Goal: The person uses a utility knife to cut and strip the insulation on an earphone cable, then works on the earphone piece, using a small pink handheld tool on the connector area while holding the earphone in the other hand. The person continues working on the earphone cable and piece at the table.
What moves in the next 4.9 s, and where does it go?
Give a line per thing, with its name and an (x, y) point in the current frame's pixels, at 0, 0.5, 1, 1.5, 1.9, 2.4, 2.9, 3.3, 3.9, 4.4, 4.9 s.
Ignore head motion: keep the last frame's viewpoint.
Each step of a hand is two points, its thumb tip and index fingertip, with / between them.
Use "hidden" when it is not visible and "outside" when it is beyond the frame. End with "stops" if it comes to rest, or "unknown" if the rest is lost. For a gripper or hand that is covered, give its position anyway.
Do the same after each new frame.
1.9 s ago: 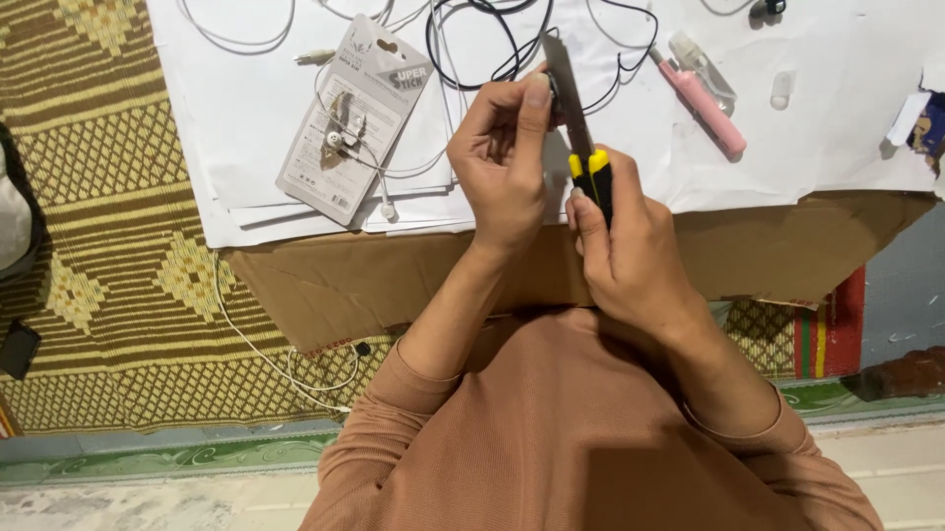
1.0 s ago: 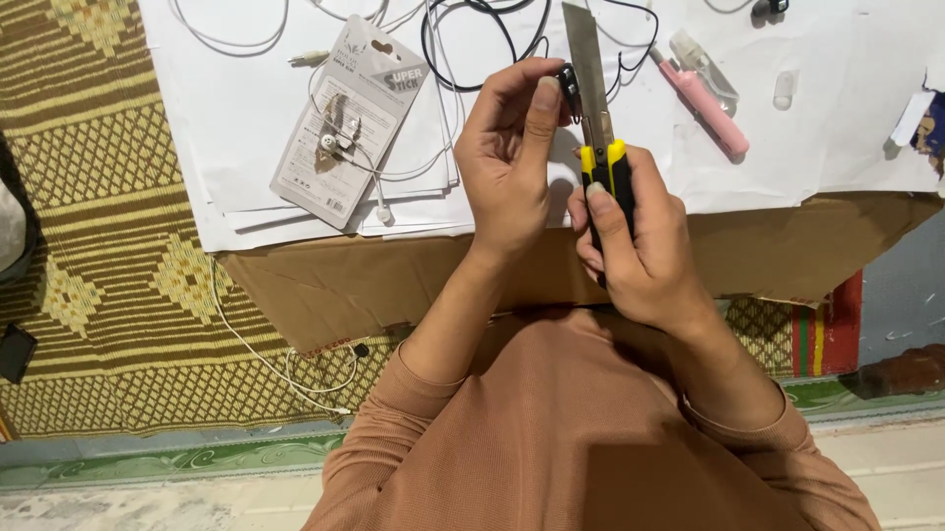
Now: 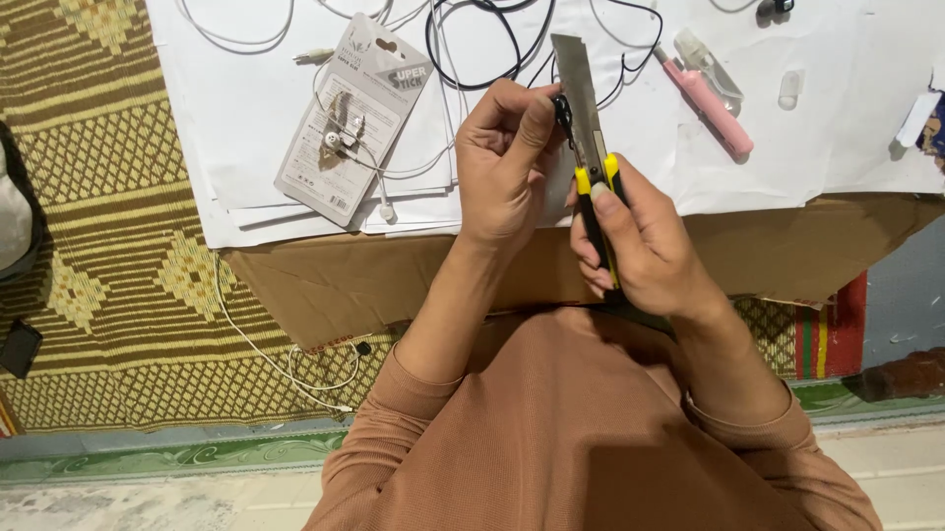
yellow and black utility knife: (596, 174) (604, 161) (578, 163) (582, 160) (581, 157) (596, 154) (577, 173) (572, 174) (585, 156) (581, 149) (589, 148)
black earphone with cable: (563, 109) (566, 92) (552, 100) (558, 104) (557, 110) (563, 111) (540, 90) (543, 100) (561, 109) (559, 92) (564, 94)
left hand: (543, 113)/(555, 113) (574, 117)/(568, 75) (548, 101)/(558, 97) (553, 99)/(565, 97) (551, 100)/(556, 77) (557, 103)/(559, 84) (530, 92)/(544, 85) (536, 94)/(544, 103) (553, 101)/(562, 105) (552, 101)/(555, 102) (560, 103)/(566, 105)
right hand: (599, 193)/(571, 206) (585, 185)/(586, 182) (574, 182)/(578, 178) (580, 163)/(580, 160) (577, 159)/(565, 169) (580, 158)/(586, 151) (566, 208)/(581, 138) (569, 209)/(588, 134) (573, 188)/(580, 133) (568, 179)/(582, 122) (577, 164)/(571, 158)

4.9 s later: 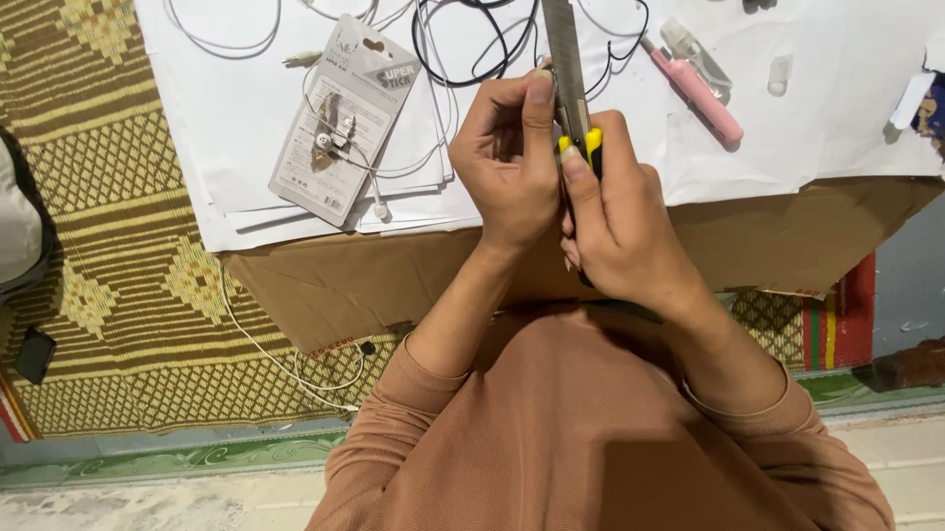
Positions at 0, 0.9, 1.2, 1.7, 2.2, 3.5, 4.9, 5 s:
yellow and black utility knife: (580, 140) (579, 176) (583, 174) (586, 166) (591, 161) (588, 153) (594, 167) (592, 168)
left hand: (550, 94)/(556, 97) (533, 84)/(542, 92) (541, 85)/(544, 95) (548, 90)/(545, 97) (543, 89)/(546, 109) (552, 81)/(554, 86) (530, 82)/(543, 83) (532, 82)/(538, 96)
right hand: (569, 156)/(563, 151) (568, 201)/(581, 156) (571, 202)/(581, 161) (572, 194)/(582, 154) (581, 180)/(578, 165) (577, 181)/(592, 128) (589, 196)/(584, 147) (588, 197)/(591, 150)

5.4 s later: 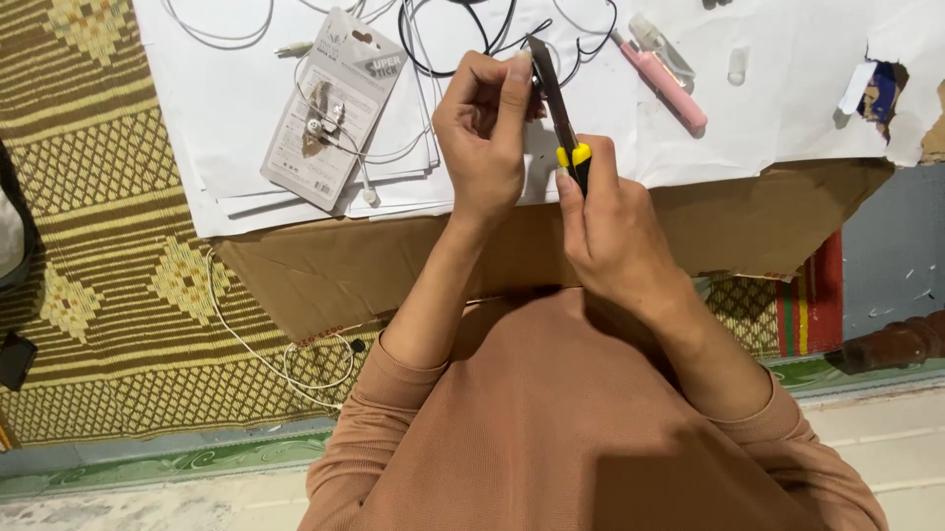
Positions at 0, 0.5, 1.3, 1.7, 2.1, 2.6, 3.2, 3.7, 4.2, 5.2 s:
yellow and black utility knife: (573, 155) (579, 160) (569, 162) (559, 161) (570, 154) (560, 164) (557, 177) (565, 175) stops
black earphone with cable: (534, 83) (545, 81) (526, 90) (529, 89) (529, 80) (524, 84) (521, 102) (526, 99) (522, 103) (524, 107)
left hand: (527, 74)/(524, 96) (536, 86)/(546, 83) (516, 79)/(539, 122) (515, 79)/(533, 127) (516, 74)/(536, 125) (503, 81)/(519, 140) (492, 83)/(527, 150) (503, 85)/(520, 154) (496, 88)/(524, 155) (500, 95)/(526, 150)
right hand: (565, 179)/(568, 153) (563, 180)/(554, 167) (562, 175)/(567, 187) (573, 157)/(544, 179) (567, 163)/(551, 150) (555, 174)/(558, 120) (549, 187)/(547, 142) (558, 185)/(553, 155) (557, 188)/(548, 166) (560, 188)/(550, 168)

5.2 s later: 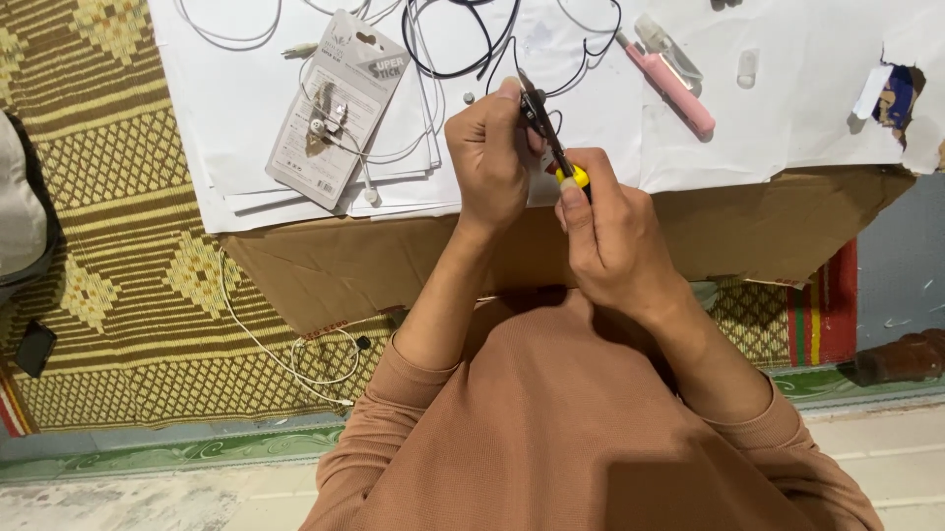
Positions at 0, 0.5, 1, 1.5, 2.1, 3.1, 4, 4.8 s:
yellow and black utility knife: (571, 176) (573, 175) (577, 169) (589, 170) (585, 186) (591, 181) (559, 174) (566, 161)
black earphone with cable: (532, 103) (539, 113) (544, 97) (560, 93) (553, 89) (566, 93) (546, 99) (556, 100)
left hand: (507, 91)/(533, 147) (526, 93)/(556, 105) (535, 105)/(522, 127) (556, 109)/(551, 77) (547, 104)/(539, 87) (560, 101)/(563, 75) (539, 80)/(547, 102) (553, 85)/(557, 105)
right hand: (567, 185)/(556, 165) (571, 182)/(554, 161) (587, 174)/(554, 171) (610, 164)/(557, 177) (608, 168)/(556, 199) (575, 210)/(559, 179) (542, 198)/(551, 169) (556, 190)/(560, 155)

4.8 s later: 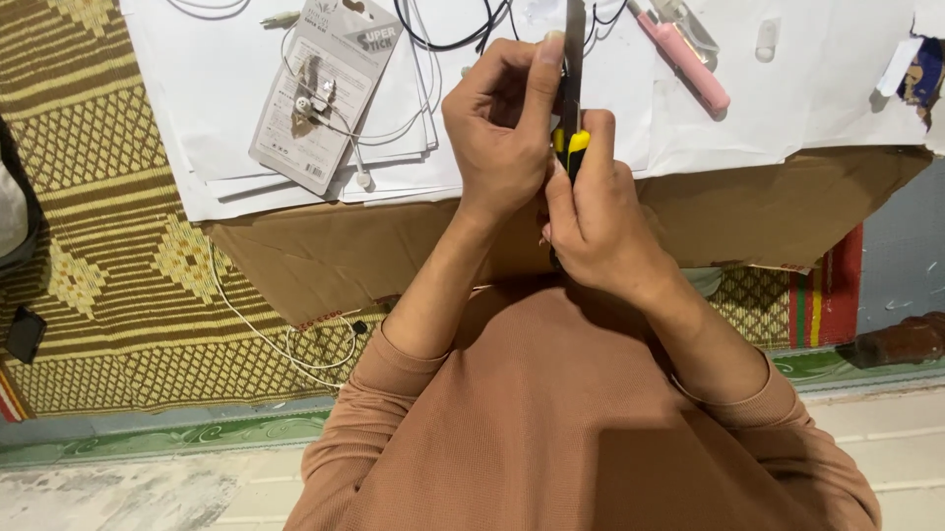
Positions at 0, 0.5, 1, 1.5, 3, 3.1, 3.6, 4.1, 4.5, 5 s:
yellow and black utility knife: (571, 142) (574, 136) (582, 141) (580, 140) (651, 40) (645, 33) (650, 48) (632, 52) (646, 27) (666, 14)
black earphone with cable: (563, 74) (565, 74) (573, 70) (557, 68) (549, 67) (547, 59) (571, 49) (568, 51) (580, 65) (579, 61)
left hand: (559, 57)/(563, 80) (561, 57)/(563, 84) (563, 56)/(565, 99) (543, 57)/(562, 103) (522, 64)/(588, 69) (519, 59)/(580, 86) (554, 56)/(580, 100) (551, 56)/(573, 103) (558, 58)/(568, 128) (547, 50)/(592, 102)
right hand: (560, 172)/(565, 135) (562, 166)/(564, 126) (574, 173)/(571, 127) (564, 163)/(562, 148) (563, 94)/(621, 13) (556, 87)/outside (563, 67)/(603, 11) (577, 61)/(640, 5) (612, 60)/outside (611, 51)/outside

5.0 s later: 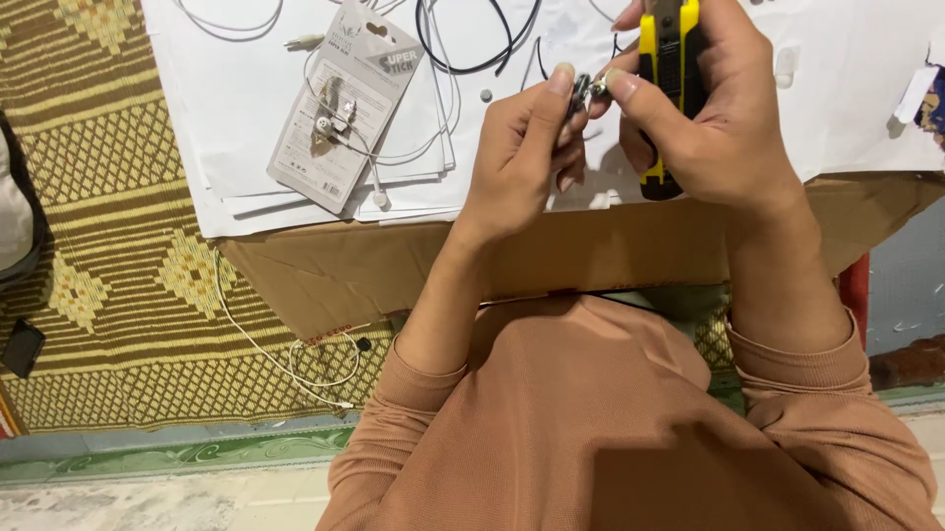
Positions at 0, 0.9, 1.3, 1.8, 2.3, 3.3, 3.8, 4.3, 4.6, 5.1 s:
yellow and black utility knife: (670, 52) (663, 68) (691, 52) (685, 62) (696, 67) (680, 17) outside outside outside outside
black earphone with cable: (589, 91) (600, 101) (590, 92) (590, 94) (604, 95) (590, 18) (588, 1) (582, 28) (525, 48) (551, 88)
left hand: (560, 81)/(600, 130) (581, 96)/(597, 133) (567, 91)/(588, 129) (567, 92)/(572, 88) (626, 143)/(608, 70) (580, 45)/outside (589, 32)/outside (585, 60)/outside (542, 83)/(559, 9) (563, 113)/(557, 42)
right hand: (619, 83)/(631, 23) (617, 97)/(617, 81) (611, 87)/(635, 48) (616, 102)/(640, 25) (633, 89)/(655, 13) (622, 10)/outside (613, 3)/outside (632, 9)/outside outside outside

